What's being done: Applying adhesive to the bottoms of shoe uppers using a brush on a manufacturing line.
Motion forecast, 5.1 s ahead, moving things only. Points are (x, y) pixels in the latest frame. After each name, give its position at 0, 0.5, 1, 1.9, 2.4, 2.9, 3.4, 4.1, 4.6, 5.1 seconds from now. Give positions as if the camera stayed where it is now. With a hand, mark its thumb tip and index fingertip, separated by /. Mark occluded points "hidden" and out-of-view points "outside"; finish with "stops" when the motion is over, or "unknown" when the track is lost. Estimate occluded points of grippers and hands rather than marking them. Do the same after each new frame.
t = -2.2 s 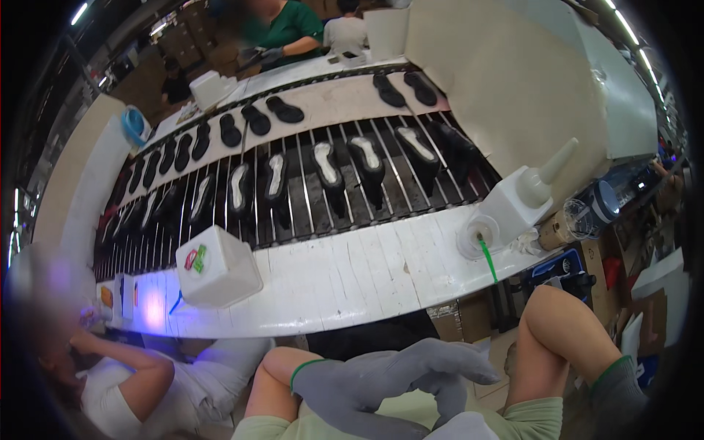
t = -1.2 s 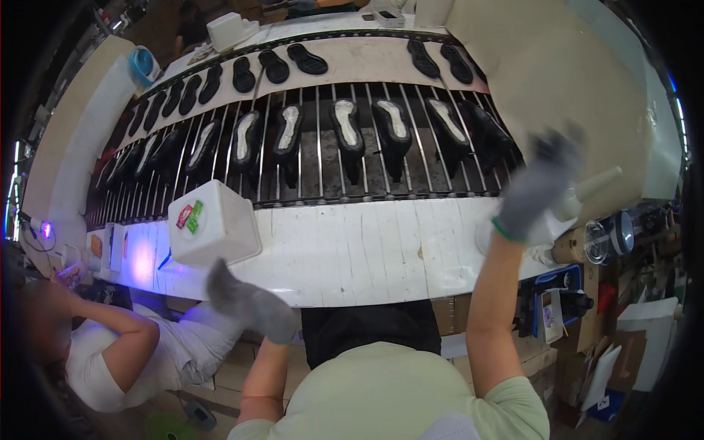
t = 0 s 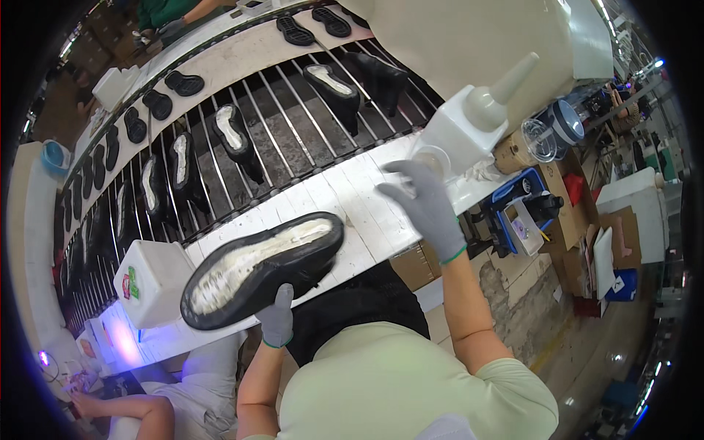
black boot upper with white insole: (264, 271) (271, 292) (265, 288) (304, 277) (308, 278) (316, 274) (321, 272) (322, 270) (316, 272) (316, 272)
green brush: (436, 186) (439, 179) (437, 178) (453, 149) (338, 305) (337, 279) (337, 247) (329, 216) (334, 196) (340, 197)
left hand: (285, 286)/(270, 267) (296, 296)/(271, 281) (291, 291)/(270, 272) (332, 268)/(289, 243) (339, 276)/(280, 266) (338, 276)/(291, 260) (345, 277)/(296, 262) (348, 273)/(299, 258) (348, 271)/(292, 262) (356, 275)/(299, 270)
right hand: (387, 194)/(390, 173) (460, 187)/(459, 183) (456, 189)/(455, 185) (456, 172)/(440, 158) (358, 297)/(346, 281) (359, 279)/(349, 266) (360, 254)/(355, 247) (355, 225)/(354, 222) (355, 204)/(357, 201) (362, 206)/(363, 207)

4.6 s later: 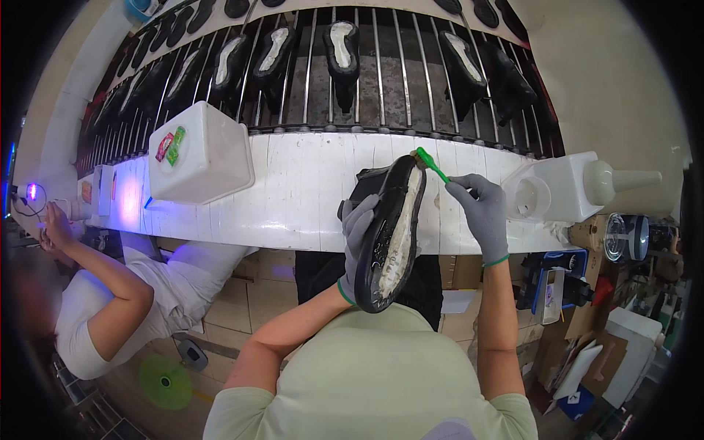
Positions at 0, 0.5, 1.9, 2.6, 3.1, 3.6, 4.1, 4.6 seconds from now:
black boot upper with white insole: (389, 231) (393, 232) (391, 231) (397, 235) (411, 192) (402, 185) (347, 174) (332, 221)
green brush: (433, 166) (437, 170) (419, 240) (419, 256) (431, 174) (424, 172) (486, 185) (531, 211)
left hand: (413, 246)/(371, 208) (421, 255)/(380, 221) (418, 253)/(384, 213) (413, 275)/(418, 195) (394, 228)/(418, 187) (385, 222)/(414, 177) (338, 189)/(342, 162) (300, 188)/(359, 197)
right hand: (451, 186)/(452, 184) (455, 192)/(454, 193) (440, 261)/(436, 249) (442, 264)/(444, 245) (474, 182)/(477, 167) (467, 171)/(469, 153) (504, 211)/(506, 200) (534, 228)/(539, 227)

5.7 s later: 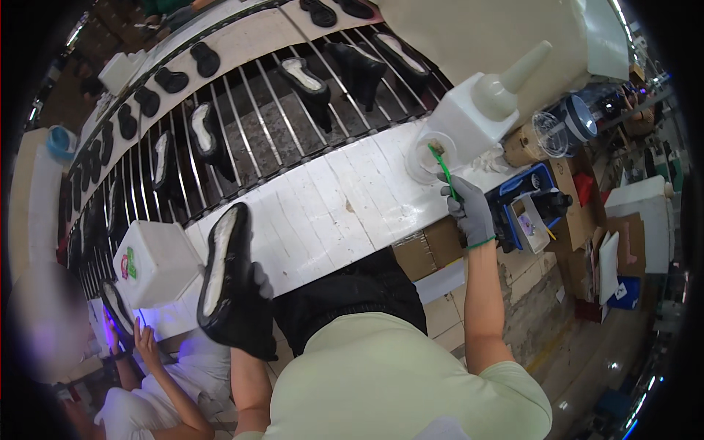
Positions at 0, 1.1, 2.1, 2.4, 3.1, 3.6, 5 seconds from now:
black boot upper with white insole: (233, 280) (292, 251) (303, 258) (297, 258) (260, 231) (278, 240) (332, 282)
green brush: (443, 167) (306, 199) (310, 192) (330, 229) (340, 241) (302, 216) (324, 243)
left hand: (219, 266)/(242, 243) (287, 256)/(271, 204) (295, 259)/(284, 207) (280, 251)/(280, 210) (228, 223)/(234, 202) (238, 224)/(256, 208) (368, 268)/(384, 257)
right hand: (451, 177)/(440, 175) (342, 202)/(328, 186) (347, 181)/(331, 168) (363, 218)/(348, 203) (367, 236)/(358, 226) (335, 209)/(326, 200) (348, 229)/(321, 216)

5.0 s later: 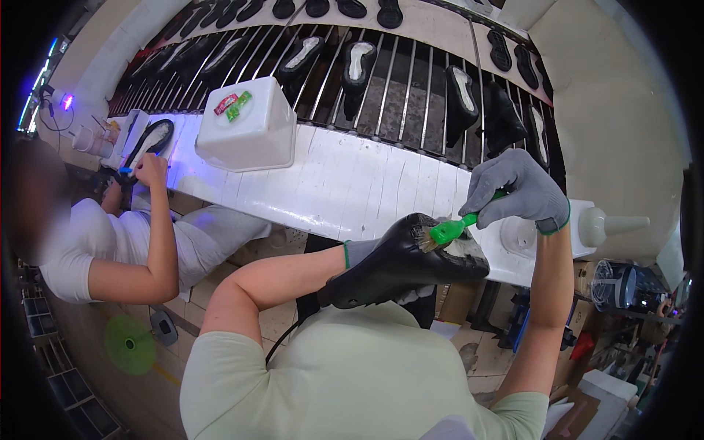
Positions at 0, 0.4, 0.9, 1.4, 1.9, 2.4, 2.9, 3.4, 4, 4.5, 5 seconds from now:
black boot upper with white insole: (409, 262) (402, 269) (351, 162) (388, 205) (390, 194) (375, 167) (381, 178) (387, 93) (394, 73) stops
green brush: (453, 229) (461, 238) (542, 152) (462, 152) (417, 202) (442, 216) (484, 200) (518, 205) (534, 163) (504, 117) (547, 151)
left hand: (453, 271)/(459, 273) (413, 240)/(433, 248) (379, 198)/(361, 157) (399, 202)/(374, 183) (396, 192)/(382, 164) (378, 173)/(375, 150) (376, 236)/(372, 167) (392, 110)/(378, 73) (384, 145)/(354, 106) (378, 145)/(370, 116) (384, 142)/(381, 120)
right hand: (479, 232)/(468, 208) (484, 236)/(468, 216) (541, 167)/(526, 165) (477, 180)/(478, 172) (438, 223)/(439, 212) (456, 240)/(460, 225) (487, 228)/(488, 217) (516, 232)/(513, 222) (510, 161)/(523, 160) (487, 126)/(510, 121) (510, 148)/(536, 135)

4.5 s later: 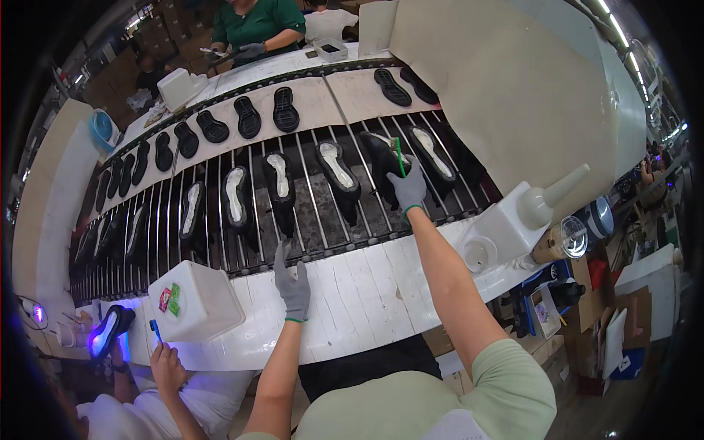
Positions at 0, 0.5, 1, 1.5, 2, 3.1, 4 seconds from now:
black boot upper with white insole: (385, 163) (387, 186) (348, 301) (338, 306) (313, 319) (366, 340) (367, 340)
green brush: (399, 157) (447, 186) (451, 254) (483, 260) (479, 261) (389, 339) (396, 267)
left hand: (301, 263)/(279, 242) (303, 259)/(290, 241) (352, 309)/(341, 289) (335, 300)/(329, 287) (340, 330)/(325, 309) (380, 338)/(345, 317) (382, 337)/(360, 329)
right hand: (389, 177)/(408, 157) (408, 209)/(428, 177) (450, 282)/(447, 258) (492, 270)/(497, 270) (487, 276)/(487, 277) (409, 348)/(405, 334) (413, 283)/(415, 278)

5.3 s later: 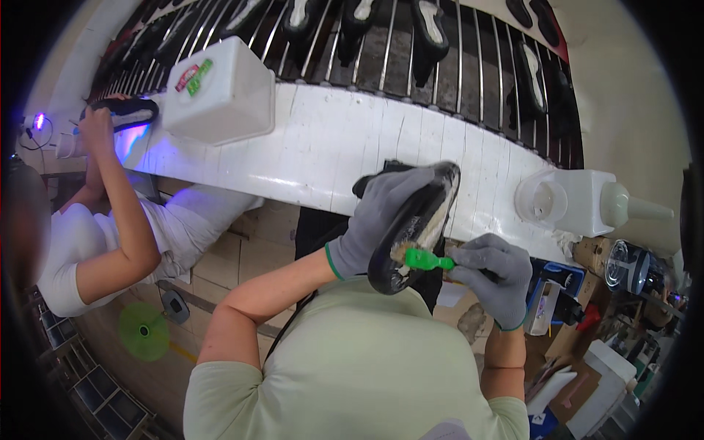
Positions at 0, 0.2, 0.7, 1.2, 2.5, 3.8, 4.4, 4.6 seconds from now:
black boot upper with white insole: (414, 225) (416, 228) (428, 200) (421, 205) (355, 165) (448, 198) (451, 206) (447, 206)
green brush: (429, 261) (431, 262) (449, 207) (456, 202) (541, 216) (508, 158) (527, 135) (519, 178)
left hand: (428, 225)/(429, 178) (429, 253)/(444, 186) (402, 247)/(439, 196) (401, 246)/(441, 181) (329, 131)/(379, 160) (459, 208)/(443, 142) (457, 231)/(451, 152) (455, 229)/(454, 152)
right hand: (448, 273)/(452, 254) (453, 274)/(459, 250) (489, 220)/(496, 197) (469, 234)/(480, 217) (542, 233)/(533, 224) (521, 191)/(526, 173) (549, 165)/(550, 151) (543, 197)/(541, 182)

